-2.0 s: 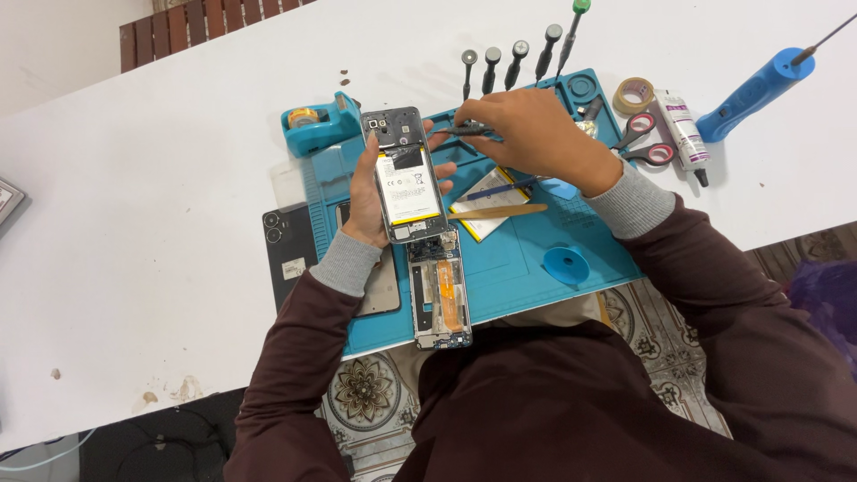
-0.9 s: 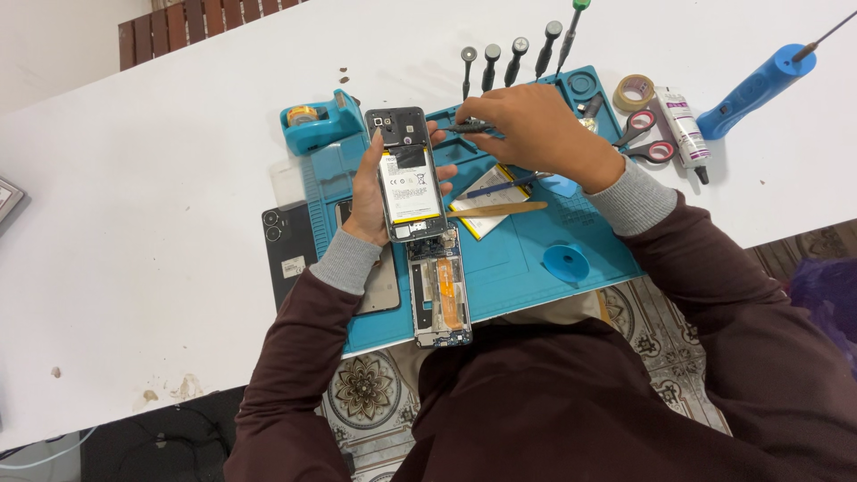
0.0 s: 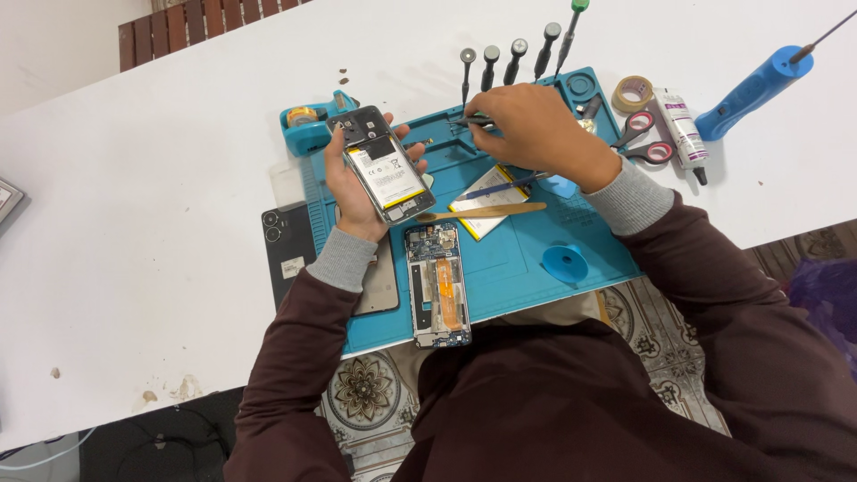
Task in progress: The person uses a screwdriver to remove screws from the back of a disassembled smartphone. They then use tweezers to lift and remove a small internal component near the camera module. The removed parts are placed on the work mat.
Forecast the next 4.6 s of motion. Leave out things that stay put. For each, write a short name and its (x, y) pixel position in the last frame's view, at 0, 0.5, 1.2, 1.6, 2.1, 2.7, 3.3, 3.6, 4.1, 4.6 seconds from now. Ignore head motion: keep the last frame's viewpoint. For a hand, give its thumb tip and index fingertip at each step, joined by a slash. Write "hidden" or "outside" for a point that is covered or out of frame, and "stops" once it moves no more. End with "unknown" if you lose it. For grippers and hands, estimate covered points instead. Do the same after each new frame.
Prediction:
opened black smartphone with exposed battery: (382, 165) (387, 167) (389, 168) (391, 168) (394, 169) (400, 175) stops
black tweezers: (479, 122) (481, 125) (480, 125) (480, 126) (480, 123) (455, 139) (485, 160) (477, 171) (475, 130) (464, 119)
left hand: (331, 133)/(387, 114) (340, 133)/(395, 115) (343, 135)/(402, 116) (345, 134)/(404, 116) (350, 133)/(407, 116) (354, 133)/(421, 117) stops
right hand: (474, 129)/(471, 114) (478, 133)/(478, 120) (476, 134)/(478, 122) (477, 133)/(477, 123) (473, 130)/(471, 118) (450, 152)/(444, 133) (464, 117)/(455, 109) (459, 160)/(465, 137) (462, 151)/(475, 129) (457, 132)/(469, 112)

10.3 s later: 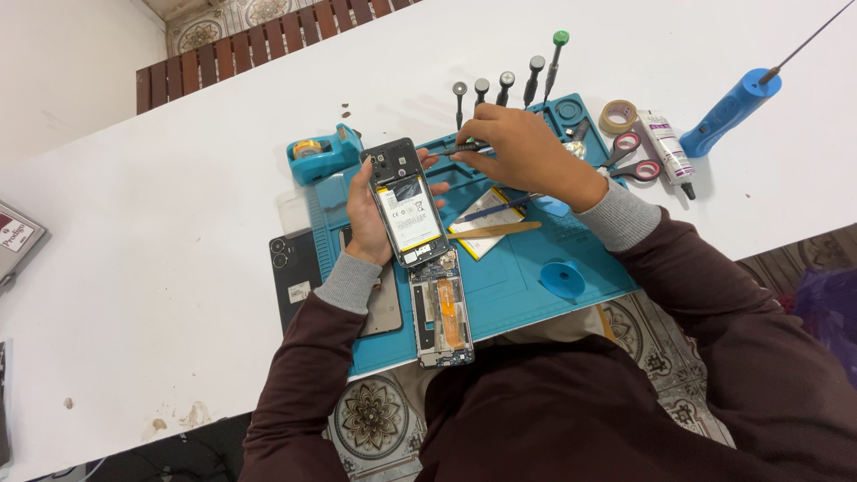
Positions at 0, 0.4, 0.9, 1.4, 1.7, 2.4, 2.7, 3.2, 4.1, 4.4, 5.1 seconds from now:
opened black smartphone with exposed battery: (404, 202) (405, 202) (405, 202) (404, 202) (404, 203) (403, 203) (401, 204) (404, 202) (408, 204) (403, 207) (402, 224)
black tweezers: (463, 149) (461, 148) (460, 146) (459, 149) (455, 152) (453, 161) (451, 163) (456, 159) (455, 158) (455, 152) (467, 165)
left hand: (362, 164)/(421, 149) (363, 163)/(422, 149) (361, 163)/(420, 148) (361, 164)/(419, 149) (360, 164)/(420, 149) (358, 162)/(419, 147) (358, 164)/(420, 148) (356, 166)/(421, 148) (371, 179)/(424, 162) (365, 179)/(419, 149) (384, 168)/(440, 180)
right hand: (457, 158)/(464, 143) (458, 159)/(464, 145) (456, 158)/(464, 143) (454, 159)/(462, 145) (456, 164)/(457, 146) (438, 172)/(439, 156) (442, 173)/(434, 155) (444, 167)/(442, 146) (443, 171)/(431, 145) (443, 165)/(439, 142) (439, 178)/(462, 174)

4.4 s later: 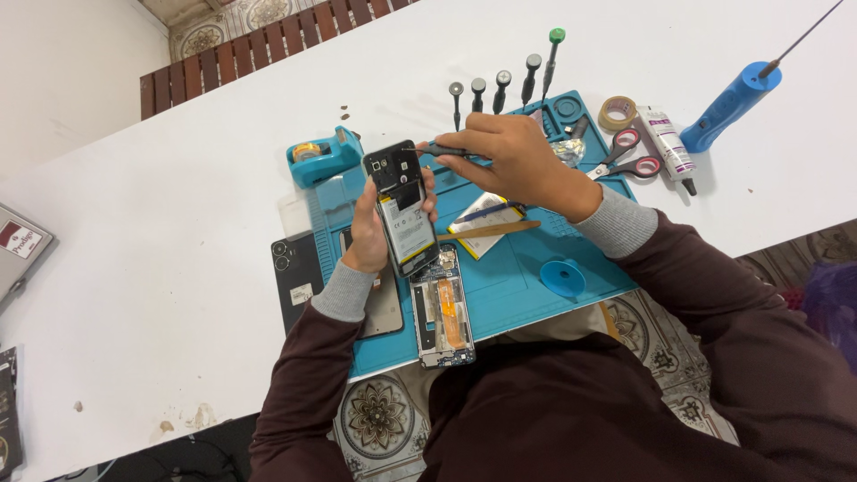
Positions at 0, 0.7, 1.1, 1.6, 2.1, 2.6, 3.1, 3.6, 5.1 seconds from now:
black tweezers: (454, 151) (467, 164) (460, 152) (472, 169) (469, 169) (466, 140) (465, 147) stops
left hand: (365, 181)/(419, 149) (385, 169)/(441, 179) (370, 161)/(434, 166) (364, 159)/(426, 162) (370, 159)/(430, 164) (370, 159)/(430, 163) (377, 162)/(438, 162) stops
right hand: (442, 165)/(438, 142) (439, 178)/(463, 173) (450, 166)/(453, 147) (461, 185)/(468, 167) (460, 181)/(466, 164) (452, 152)/(462, 137) (445, 160)/(451, 145) (447, 163)/(452, 148) (448, 165)/(455, 151)

